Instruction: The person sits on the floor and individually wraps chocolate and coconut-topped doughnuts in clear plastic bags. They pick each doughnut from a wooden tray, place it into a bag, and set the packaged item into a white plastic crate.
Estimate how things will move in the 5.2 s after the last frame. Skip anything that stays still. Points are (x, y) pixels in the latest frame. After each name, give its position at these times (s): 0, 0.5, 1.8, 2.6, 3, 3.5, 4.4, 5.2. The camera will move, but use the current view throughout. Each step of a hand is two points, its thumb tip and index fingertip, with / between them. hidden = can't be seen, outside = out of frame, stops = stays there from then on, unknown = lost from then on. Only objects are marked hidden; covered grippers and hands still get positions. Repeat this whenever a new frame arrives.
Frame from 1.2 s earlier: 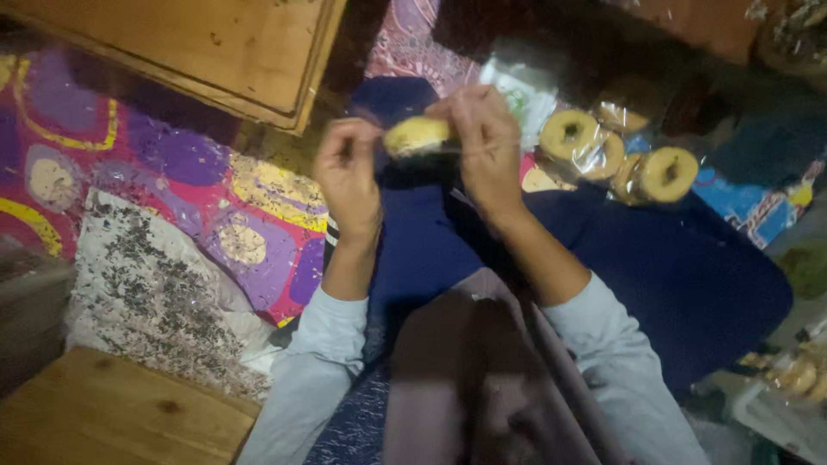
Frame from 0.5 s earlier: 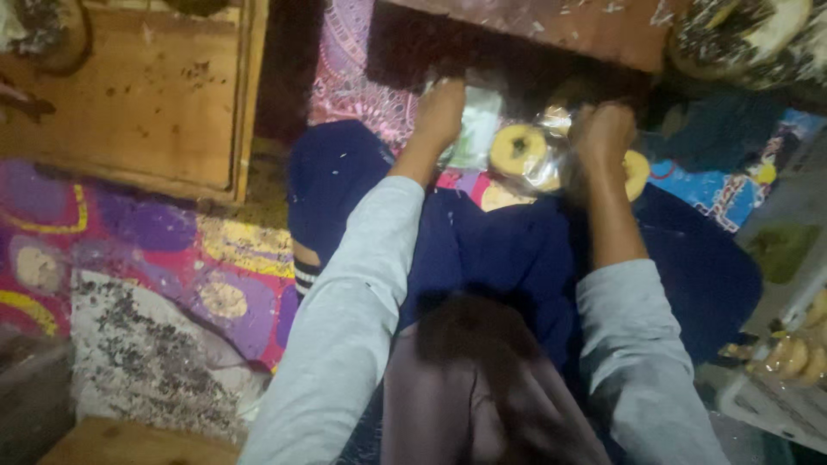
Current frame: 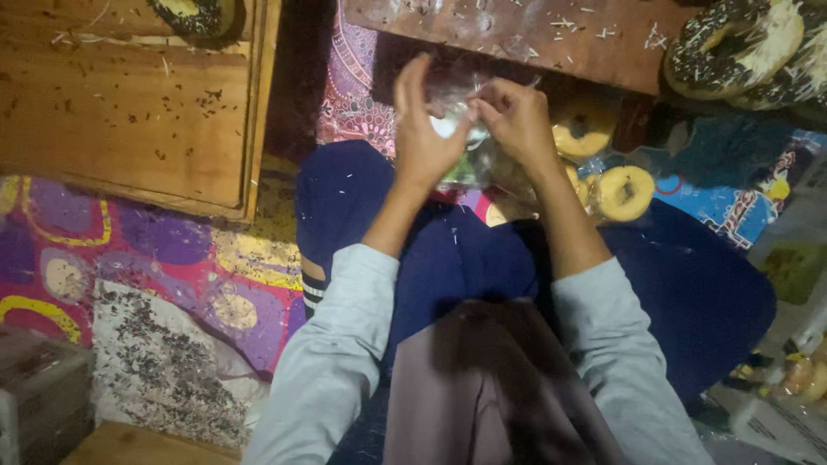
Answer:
chocolate and coconut doughnut: hidden hidden outside (438, 114) (433, 157) (383, 321) (363, 314) (365, 257)
clear plastic bag with green logo: (459, 119) (459, 142) (383, 17) (426, 111) (429, 161) (382, 312) (362, 306) (363, 259)
left hand: (460, 117)/(431, 69) (448, 123)/(445, 112) (364, 33)/(352, 2) (369, 101)/(421, 59) (459, 239)/(457, 218) (352, 286)/(365, 280) (334, 290)/(339, 273) (334, 270)/(340, 282)
right hand: (474, 101)/(477, 94) (479, 118)/(475, 100) (485, 6)/outside (406, 158)/(445, 79) (429, 201)/(456, 137) (389, 298)/(380, 258) (428, 241)/(420, 211) (394, 241)/(410, 252)

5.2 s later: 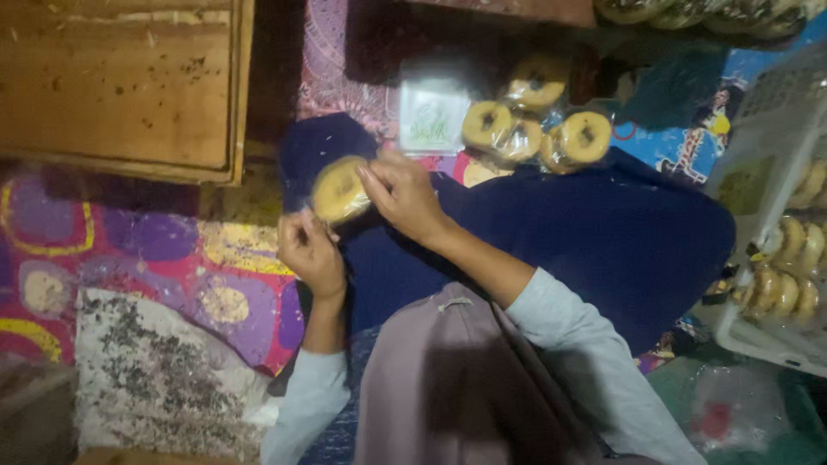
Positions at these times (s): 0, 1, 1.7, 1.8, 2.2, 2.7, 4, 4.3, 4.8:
wrapped doughnut: (536, 85) (515, 68) (534, 97) (542, 100) outside hidden hidden hidden hidden
chocolate and coconut doughnut: (341, 191) hidden (556, 69) (565, 70) outside hidden hidden hidden hidden
clear plastic bag with green logo: (339, 192) hidden (558, 67) (567, 67) outside hidden hidden hidden hidden
wrapped doughnut: (585, 136) (585, 136) (585, 136) (585, 136) (585, 136) (585, 136) outside (784, 283) (777, 278)
wrapped doughnut: (487, 125) (487, 125) (487, 125) (487, 125) (487, 125) (441, 118) (770, 231) (745, 281) (733, 277)
left hand: (310, 205)/(318, 219) (511, 58)/(483, 88) (542, 79)/(527, 59) (547, 80)/(528, 59) (608, 131)/(608, 104) (431, 111)/(409, 109) (620, 175)/(626, 142) (533, 130)/(532, 124) (516, 141)/(515, 135)
right hand: (368, 172)/(385, 185) (629, 77)/(619, 76) (561, 79)/(560, 71) (565, 89)/(571, 69) outside unknown

